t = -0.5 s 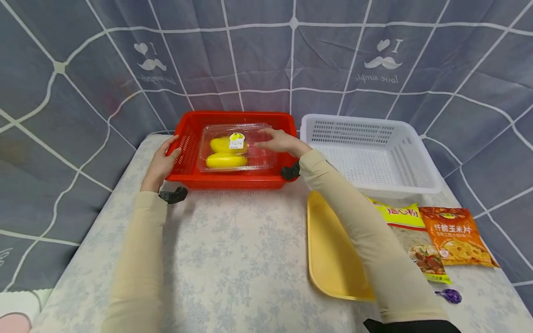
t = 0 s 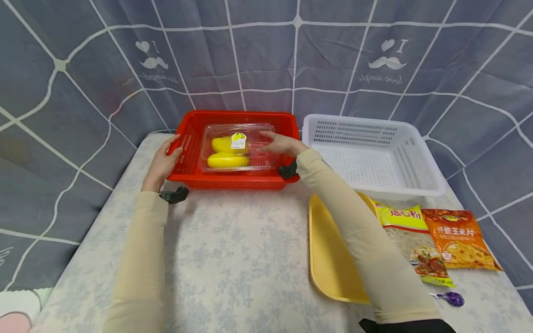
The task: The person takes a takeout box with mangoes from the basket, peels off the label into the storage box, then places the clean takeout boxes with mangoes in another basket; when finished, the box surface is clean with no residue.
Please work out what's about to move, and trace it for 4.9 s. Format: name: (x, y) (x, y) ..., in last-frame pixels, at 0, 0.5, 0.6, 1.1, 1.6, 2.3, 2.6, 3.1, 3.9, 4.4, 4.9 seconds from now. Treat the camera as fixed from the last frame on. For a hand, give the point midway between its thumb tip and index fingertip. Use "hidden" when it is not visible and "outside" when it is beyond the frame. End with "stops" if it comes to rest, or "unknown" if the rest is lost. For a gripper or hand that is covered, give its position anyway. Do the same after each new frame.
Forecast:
clear plastic takeout box with mangoes: (238, 148) (238, 148) (239, 146) (246, 138) (273, 129) (278, 191) (265, 216) (247, 224) stops
white and yellow mango label sticker: (238, 141) (238, 141) (238, 140) (244, 130) (277, 120) (282, 183) (266, 207) (244, 216) stops
left hand: (176, 140) (175, 139) (176, 139) (175, 139) (175, 139) (175, 139) (176, 138) (175, 138) (171, 137) (197, 182) (226, 212)
right hand: (255, 141) (256, 142) (256, 140) (266, 130) (306, 129) (320, 191) (303, 211) (276, 220) (274, 222) (275, 219) (274, 212)

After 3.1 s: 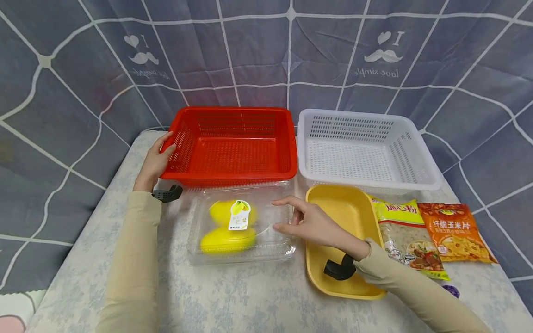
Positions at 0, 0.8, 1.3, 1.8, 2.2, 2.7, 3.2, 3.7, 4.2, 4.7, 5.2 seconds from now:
white and yellow mango label sticker: (239, 215) (240, 213) (239, 213) (239, 213) (239, 213) (239, 214) (239, 215) (265, 207) (332, 228) (331, 237) (331, 236)
left hand: (168, 136) (164, 134) (191, 181) (221, 211) stops
right hand: (271, 217) (269, 219) (270, 216) (270, 210) (252, 200) (238, 207) (240, 208) (272, 203) (331, 220) (329, 227) (327, 226)

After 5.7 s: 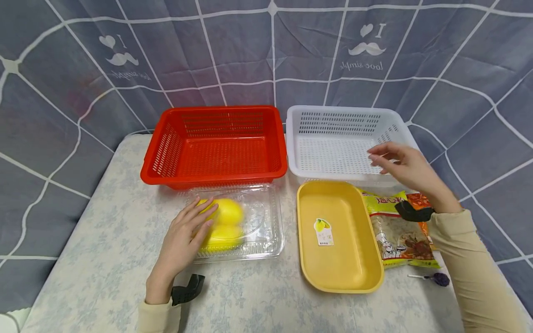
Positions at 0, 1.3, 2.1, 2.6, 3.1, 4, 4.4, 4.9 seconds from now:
clear plastic takeout box with mangoes: hidden (232, 223) (233, 226) (238, 239) (295, 171) (346, 147) stops
right hand: (368, 158) (410, 136) stops

